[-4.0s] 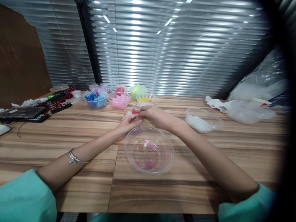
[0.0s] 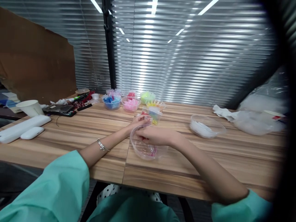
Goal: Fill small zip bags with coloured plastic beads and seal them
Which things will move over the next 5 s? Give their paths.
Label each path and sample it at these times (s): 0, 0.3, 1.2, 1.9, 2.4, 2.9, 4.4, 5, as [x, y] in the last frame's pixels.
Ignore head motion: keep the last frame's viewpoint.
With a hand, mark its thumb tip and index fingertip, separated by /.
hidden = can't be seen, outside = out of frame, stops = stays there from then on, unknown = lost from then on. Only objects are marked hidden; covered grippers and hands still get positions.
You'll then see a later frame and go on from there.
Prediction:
right hand: [145, 139]/[144, 142] [148, 124]/[147, 125] [148, 117]/[148, 121] [153, 153]/[143, 144] [151, 150]/[146, 149] [148, 148]/[148, 153] [153, 119]/[150, 123] [156, 119]/[153, 124]

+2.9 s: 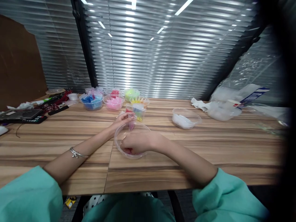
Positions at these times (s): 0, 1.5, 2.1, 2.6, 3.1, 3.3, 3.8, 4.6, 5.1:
right hand: [132, 147]/[133, 152] [136, 117]/[134, 120] [140, 116]/[137, 121] [140, 114]/[140, 119] [139, 115]/[140, 120] [141, 116]/[142, 120] [134, 117]/[132, 118] [125, 157]/[126, 152] [124, 150]/[126, 149]

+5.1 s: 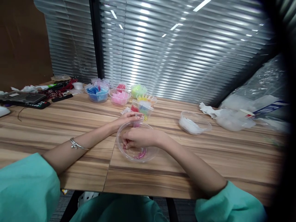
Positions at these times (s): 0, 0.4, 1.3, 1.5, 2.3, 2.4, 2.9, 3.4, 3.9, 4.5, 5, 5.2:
right hand: [126, 147]/[127, 147] [137, 115]/[138, 118] [139, 117]/[135, 119] [134, 145]/[126, 143] [124, 149]/[124, 150] [124, 149]/[125, 152] [128, 147]/[129, 152] [127, 145]/[131, 151] [126, 152]/[127, 151] [128, 149]/[128, 152] [128, 145]/[130, 150] [130, 142]/[133, 148]

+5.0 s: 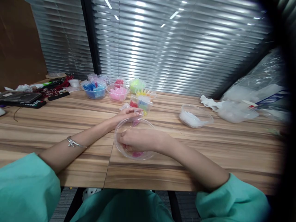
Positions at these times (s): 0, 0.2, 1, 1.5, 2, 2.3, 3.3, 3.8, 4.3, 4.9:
right hand: [127, 141]/[129, 146] [129, 139]/[132, 144] [133, 136]/[136, 141] [132, 135]/[134, 141] [131, 136]/[133, 142] [130, 137]/[132, 142] [125, 135]/[122, 139] [128, 135]/[128, 139] [139, 115]/[141, 119] [142, 110]/[140, 112]

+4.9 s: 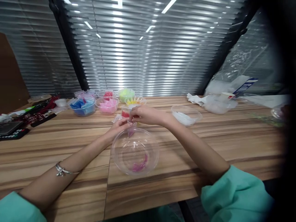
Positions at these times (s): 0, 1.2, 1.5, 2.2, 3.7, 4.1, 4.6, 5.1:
right hand: [134, 119]/[133, 122] [130, 121]/[127, 127] [127, 142]/[131, 152] [127, 146]/[129, 150] unknown

